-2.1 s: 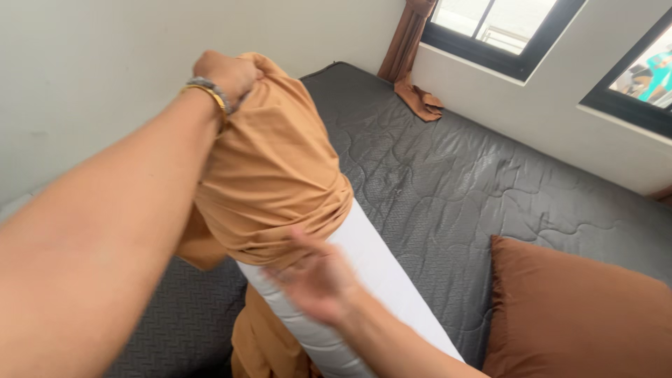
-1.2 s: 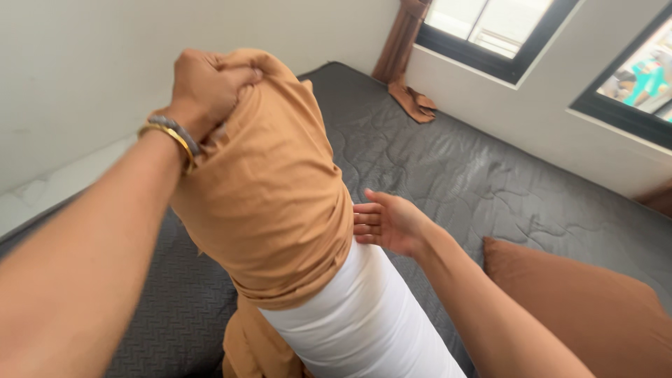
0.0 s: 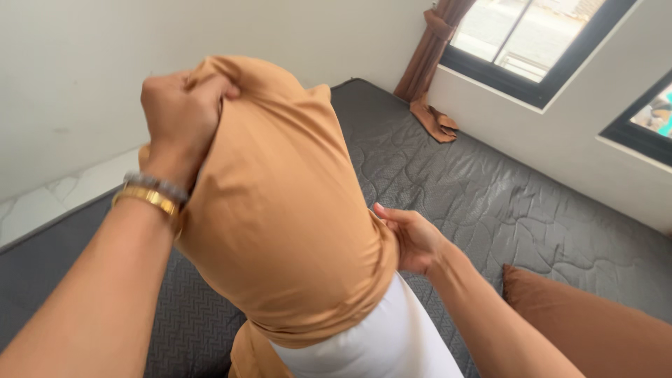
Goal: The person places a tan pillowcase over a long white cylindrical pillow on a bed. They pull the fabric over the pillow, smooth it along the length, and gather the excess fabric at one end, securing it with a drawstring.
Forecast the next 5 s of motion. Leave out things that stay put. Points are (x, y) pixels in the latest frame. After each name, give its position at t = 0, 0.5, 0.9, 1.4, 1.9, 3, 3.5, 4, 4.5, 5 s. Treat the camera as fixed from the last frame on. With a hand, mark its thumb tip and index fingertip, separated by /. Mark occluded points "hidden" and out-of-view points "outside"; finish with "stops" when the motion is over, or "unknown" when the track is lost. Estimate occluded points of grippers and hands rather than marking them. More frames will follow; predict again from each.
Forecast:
tan drawstring pillowcase: (281, 205) (277, 202) (323, 111) (265, 184) (260, 301) (250, 279) (256, 269) (228, 300) (192, 273) (213, 300)
long white cylindrical pillow: (352, 331) (331, 340) (375, 266) (369, 196) (358, 250) (367, 258) (371, 272) (365, 276) (371, 263) (377, 271)
left hand: (225, 86)/(228, 104) (224, 80)/(229, 89) (216, 17)/(222, 41) (172, 157)/(177, 179) (216, 272)/(205, 285) (149, 233)/(149, 233) (180, 264)/(150, 262) (228, 274)/(196, 249) outside (127, 262)/(139, 271)
right hand: (379, 204)/(359, 222) (379, 275)/(359, 279) (440, 88)/(422, 82) (349, 209)/(351, 208) (305, 254)/(316, 258) (364, 254)/(376, 277) (307, 202)/(319, 214) (305, 250)/(299, 261) (333, 230)/(323, 237) (309, 247)/(320, 260)

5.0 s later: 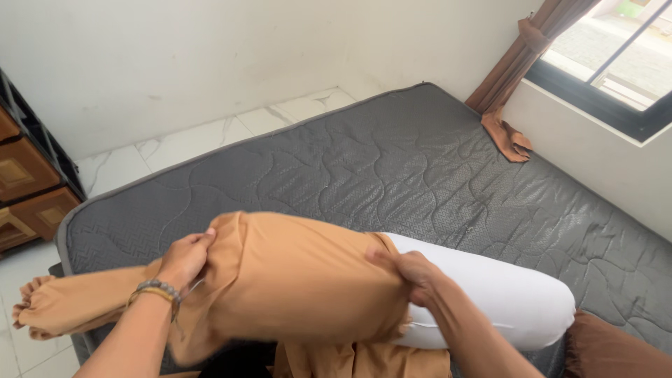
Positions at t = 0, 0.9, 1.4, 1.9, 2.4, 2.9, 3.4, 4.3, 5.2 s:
tan drawstring pillowcase: (278, 281) (334, 255) (341, 258) (340, 269) (328, 267) (326, 257) (326, 249) (312, 235) (313, 248)
long white cylindrical pillow: (441, 289) (468, 278) (473, 283) (478, 296) (468, 305) (460, 309) (461, 297) (447, 285) (426, 266)
left hand: (213, 231)/(218, 241) (292, 209)/(282, 218) (303, 203)/(278, 231) (267, 199)/(258, 221) (280, 199)/(265, 220) (268, 170)/(256, 190) (260, 162)/(250, 184) (259, 164)/(252, 182) (296, 256)/(281, 247)
right hand: (375, 250)/(380, 265) (441, 238)/(426, 237) (448, 242)/(428, 237) (467, 253)/(462, 258) (406, 219)/(421, 228) (447, 271)/(443, 284) (446, 286)/(462, 296) (335, 294)/(349, 216) (341, 253)/(347, 231)

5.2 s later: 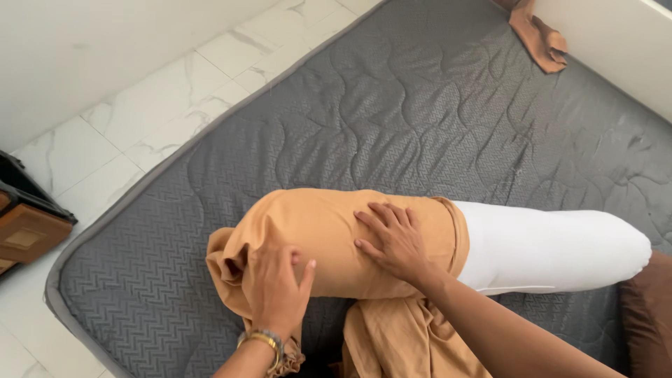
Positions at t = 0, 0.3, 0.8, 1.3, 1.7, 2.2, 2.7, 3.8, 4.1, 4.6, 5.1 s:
tan drawstring pillowcase: (326, 244) (299, 252) (294, 248) (318, 276) (320, 284) (313, 282) (313, 273) (318, 269) (317, 262) (322, 268) (317, 259)
long white cylindrical pillow: (467, 247) (429, 243) (435, 246) (439, 269) (445, 261) (454, 246) (453, 239) (450, 229) (455, 220) (458, 231) (459, 221)
left hand: (308, 260)/(286, 251) (279, 254)/(263, 256) (260, 242)/(254, 246) (298, 250)/(291, 255) (303, 283)/(292, 283) (261, 286)/(259, 287) (269, 297)/(259, 303) (238, 289)/(235, 283) (222, 293)/(228, 287) (196, 302)/(193, 295) (261, 306)/(267, 300)
right hand: (358, 241)/(360, 213) (325, 260)/(321, 217) (324, 269)/(306, 227) (296, 242)/(273, 235) (303, 238)/(303, 235) (304, 250)/(298, 255) (308, 238)/(304, 241) (317, 251)/(323, 248) (279, 230)/(288, 219) (276, 224)/(297, 221) (286, 223)/(294, 220)

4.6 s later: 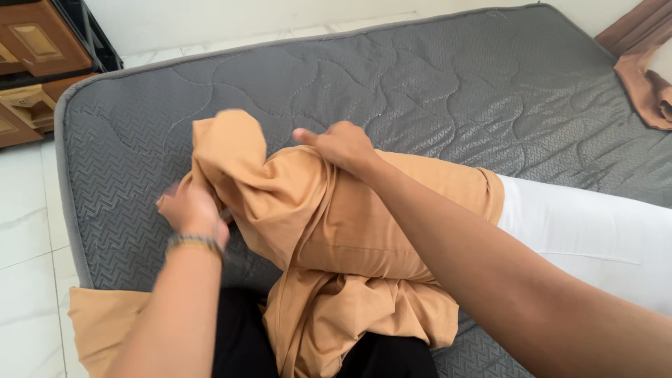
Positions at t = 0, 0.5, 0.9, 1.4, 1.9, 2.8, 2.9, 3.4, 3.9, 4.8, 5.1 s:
tan drawstring pillowcase: (331, 208) (331, 204) (330, 201) (338, 203) (342, 186) (347, 192) (346, 192) (342, 183) (346, 190) (346, 195) (353, 186)
long white cylindrical pillow: (506, 226) (513, 222) (510, 223) (520, 222) (522, 214) (522, 223) (521, 220) (519, 217) (514, 210) (518, 208) (533, 207)
left hand: (198, 173)/(200, 171) (258, 225)/(267, 227) (271, 242)/(285, 238) (290, 244)/(298, 258) (317, 234)/(326, 232) (307, 199)/(300, 215) (302, 201)/(292, 221) (377, 216)/(362, 221) (281, 202)/(298, 238) (285, 226)/(306, 221) (286, 216)/(299, 213)
right hand: (303, 137)/(326, 148) (313, 143)/(324, 148) (347, 130)/(349, 152) (355, 131)/(356, 141) (375, 113)/(380, 126) (368, 124)/(381, 133) (365, 134)/(385, 141) (364, 171)/(374, 176) (381, 150)/(391, 154) (360, 129)/(367, 131) (371, 108)/(375, 117)

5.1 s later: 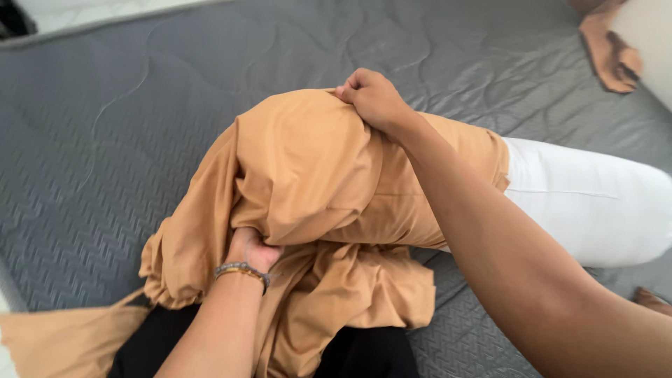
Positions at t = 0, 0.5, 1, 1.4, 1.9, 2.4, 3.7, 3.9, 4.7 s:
tan drawstring pillowcase: (326, 173) (408, 123) (619, 128) (598, 143) (549, 192) (560, 165) (498, 111) (440, 147) (347, 171)
long white cylindrical pillow: (509, 191) (590, 323) outside outside outside outside outside (621, 276) (518, 182)
left hand: (255, 207)/(269, 202) (290, 51)/(321, 39) outside outside outside outside/(537, 7) (457, 140)/(425, 132) (377, 175)/(362, 146) (346, 186)/(341, 190)
right hand: (342, 88)/(346, 98) outside/(530, 16) outside outside outside outside/(645, 54) (564, 6)/(560, 11) (470, 61)/(470, 62) (357, 187)/(356, 144)

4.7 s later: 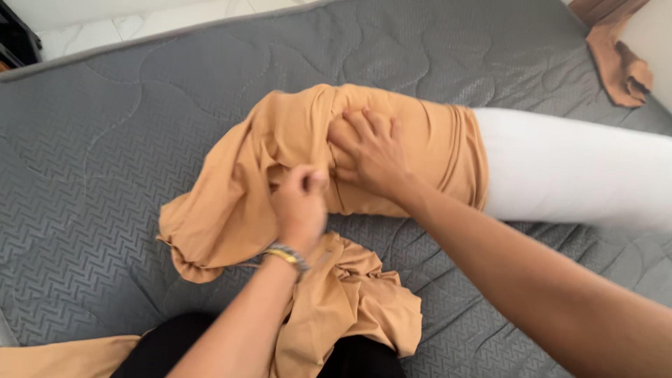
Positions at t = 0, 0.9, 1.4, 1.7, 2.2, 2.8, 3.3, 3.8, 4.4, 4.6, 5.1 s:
tan drawstring pillowcase: (320, 158) (331, 157) (334, 160) (344, 161) (349, 192) (352, 207) (370, 222) (368, 224) (377, 229) (389, 227) (383, 227)
long white cylindrical pillow: (494, 163) (505, 165) (503, 166) (506, 174) (523, 181) (532, 202) (535, 218) (529, 219) (532, 230) (548, 228) (541, 231)
left hand: (319, 172)/(315, 177) (307, 173)/(297, 166) (325, 188)/(319, 192) (363, 184)/(355, 185) (301, 166)/(295, 168) (357, 107)/(357, 114) (341, 142)/(336, 145) (328, 173)/(332, 174) (366, 152)/(359, 161) (363, 172)/(356, 177) (374, 152)/(366, 162)
right hand: (333, 175)/(330, 130) (366, 118)/(366, 132) (373, 118)/(366, 131) (343, 158)/(352, 171) (371, 163)/(379, 166) (380, 177)/(390, 184) (397, 205)/(402, 206) (383, 193)/(409, 196) (408, 164)/(415, 178) (430, 155)/(426, 172) (406, 166)/(406, 170)

